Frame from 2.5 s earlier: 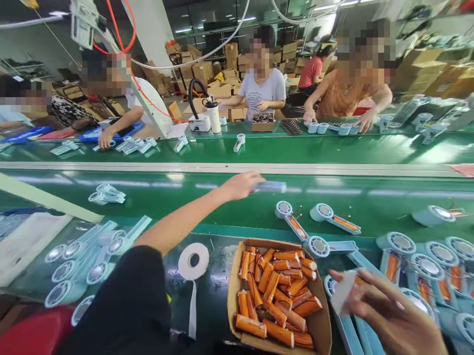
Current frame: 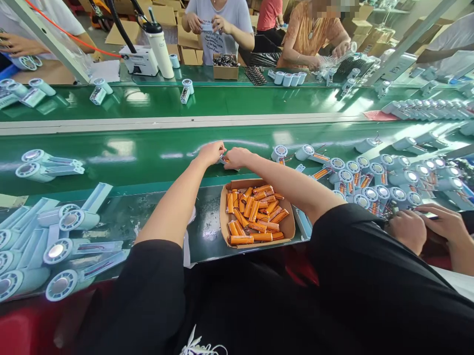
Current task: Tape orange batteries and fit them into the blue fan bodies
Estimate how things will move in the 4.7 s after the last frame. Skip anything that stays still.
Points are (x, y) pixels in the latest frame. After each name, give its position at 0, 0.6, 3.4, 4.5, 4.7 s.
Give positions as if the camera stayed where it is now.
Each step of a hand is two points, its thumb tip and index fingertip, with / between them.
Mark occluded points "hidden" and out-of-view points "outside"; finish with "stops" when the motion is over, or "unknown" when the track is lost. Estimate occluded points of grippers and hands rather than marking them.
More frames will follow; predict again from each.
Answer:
white tape roll: (192, 214) (192, 214) (184, 211) (172, 255) (183, 238)
light blue fan body: (222, 158) (244, 165) stops
bunch of light blue fan bodies: (305, 212) (309, 202) hidden (148, 227) (159, 227)
orange battery: (226, 161) (254, 171) stops
left hand: (221, 153)/(224, 152) (202, 202)/(204, 200) (173, 226)/(178, 214) (173, 281)/(167, 269) (183, 263)/(180, 254)
right hand: (223, 168)/(226, 164) (288, 185)/(282, 175) unknown

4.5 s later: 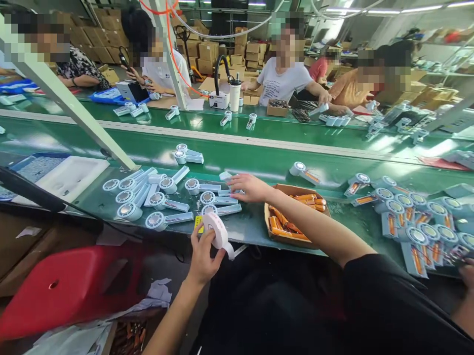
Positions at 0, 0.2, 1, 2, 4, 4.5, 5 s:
white tape roll: (216, 231) (229, 220) (252, 216) (275, 221) (291, 226) stops
light blue fan body: hidden hidden hidden hidden (267, 169) (275, 175) (287, 173)
bunch of light blue fan bodies: (215, 195) (226, 193) stops
orange battery: hidden hidden (299, 210) (306, 203) hidden hidden (306, 165)
left hand: (219, 245)/(218, 233) (230, 232)/(231, 223) (252, 225)/(258, 221) (261, 223)/(280, 223) (262, 179)/(262, 171) (265, 177)/(269, 174) (277, 176)/(278, 179)
right hand: (230, 202)/(229, 198) (242, 203)/(240, 199) (294, 217)/(285, 216) (308, 220)/(306, 213) unknown

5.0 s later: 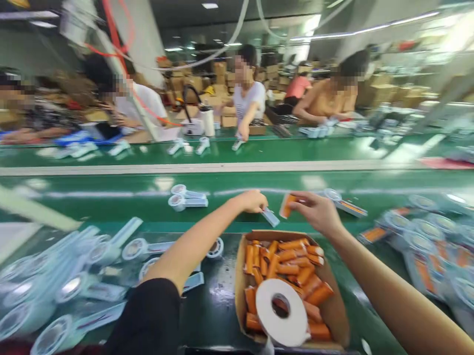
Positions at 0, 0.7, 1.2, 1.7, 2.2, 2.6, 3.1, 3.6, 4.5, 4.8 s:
white tape roll: (281, 311) (281, 311) (281, 311) (278, 297) (243, 289) (199, 278) (234, 287) (250, 292) (262, 275) (274, 310)
light blue fan body: (267, 214) (274, 210) (280, 209) (320, 209) stops
orange battery: (287, 205) (279, 212) (333, 218) stops
orange battery: hidden hidden hidden hidden hidden hidden (288, 282) (321, 334) (315, 299) (333, 307)
left hand: (260, 211)/(262, 215) (279, 201)/(273, 201) (282, 197)/(280, 193) (262, 305)/(283, 306) (235, 319)/(248, 313) (207, 303)/(217, 295) (219, 308)/(239, 306) (231, 306)/(257, 304) (255, 301)/(272, 291) (298, 346)/(289, 324)
right hand: (281, 197)/(281, 192) (277, 211)/(275, 208) (283, 209)/(278, 208) unknown

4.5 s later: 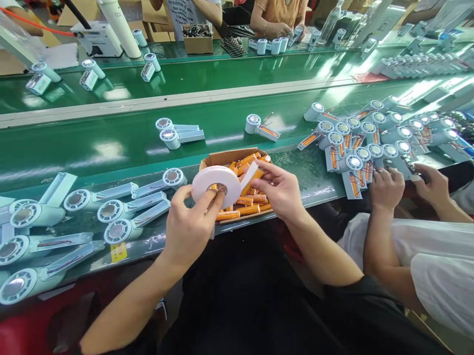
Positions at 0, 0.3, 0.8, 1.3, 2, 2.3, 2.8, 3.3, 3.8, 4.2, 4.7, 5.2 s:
white tape roll: (216, 185) (229, 206) (227, 187) (227, 187) (227, 187) (227, 187) (226, 184) (199, 201) (178, 193) (188, 199) (215, 207) (213, 196)
light blue fan body: (179, 137) (179, 137) (191, 132) (200, 140) (204, 144) (205, 137) (208, 130) stops
orange battery: (252, 180) (265, 183) (274, 122) (210, 125) (213, 144) (219, 137) stops
orange battery: hidden hidden hidden hidden hidden hidden hidden hidden hidden (247, 161) (232, 165) (228, 183)
left hand: (212, 203)/(223, 191) (246, 218)/(239, 207) (197, 143)/(198, 141) (194, 147)/(197, 149) (204, 136)/(205, 137) (206, 138)/(208, 137) (221, 198)/(226, 190) (181, 209)/(194, 205) (185, 210)/(185, 205) (188, 215)/(191, 209) (203, 217)/(217, 211) (201, 209)/(221, 202)
right hand: (246, 183)/(246, 165) (275, 174)/(278, 164) (275, 131)/(284, 115) (211, 130)/(210, 124) (211, 150)/(207, 147) (220, 135)/(214, 131) (252, 205)/(241, 197) (217, 256)/(217, 246) (242, 181)/(240, 178) (255, 162)/(254, 163) (256, 186)/(253, 188) (244, 210)/(242, 183)

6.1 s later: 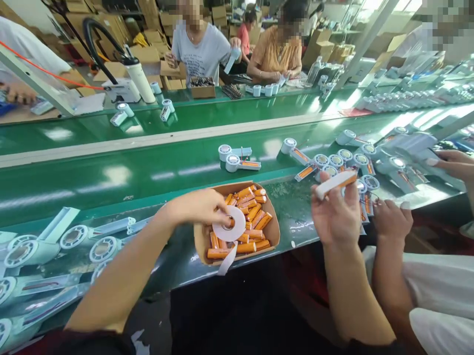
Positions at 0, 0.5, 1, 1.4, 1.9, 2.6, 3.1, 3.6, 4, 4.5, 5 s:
white tape roll: (229, 223) (228, 223) (228, 223) (228, 223) (228, 223) (228, 223) (210, 214) (187, 230) (188, 241) (201, 234) (224, 228)
light blue fan body: (240, 164) (240, 164) (240, 164) (240, 164) (240, 164) (248, 146) (258, 147) stops
light blue fan body: (233, 152) (217, 159) (201, 166) (206, 166) (208, 165) (194, 153) stops
orange battery: (250, 165) (250, 165) (250, 165) (250, 165) (250, 165) (258, 148) (268, 148) stops
orange battery: (337, 184) (272, 168) (202, 149) (197, 157) (201, 164) (203, 150) stops
orange battery: hidden hidden hidden hidden hidden hidden hidden (214, 251) (212, 240) (214, 238) (269, 205)

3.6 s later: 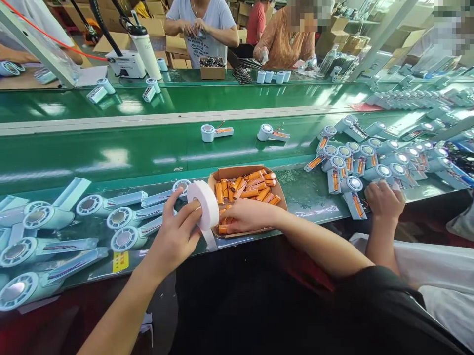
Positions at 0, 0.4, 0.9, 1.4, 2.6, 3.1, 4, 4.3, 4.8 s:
white tape roll: (202, 204) (202, 215) (215, 209) (234, 207) (235, 214) (235, 214) (236, 208) (224, 195) (195, 207)
orange battery: (228, 225) (245, 200) (240, 204) (318, 158) (218, 133) (220, 152) (226, 155) stops
left hand: (195, 222)/(207, 215) (189, 227)/(206, 221) (199, 222)/(223, 219) (231, 225)/(230, 207) (208, 159)/(211, 160) (215, 151)/(217, 155) (231, 226)/(234, 220) (218, 214)/(225, 202) (188, 219)/(199, 216)
right hand: (226, 229)/(225, 226) (243, 214)/(233, 205) (230, 216)/(241, 217) (332, 150)/(308, 138) (222, 146)/(226, 138) (224, 161)/(222, 158) (275, 191)/(272, 195) (253, 206)/(249, 205) (215, 247)/(217, 235)

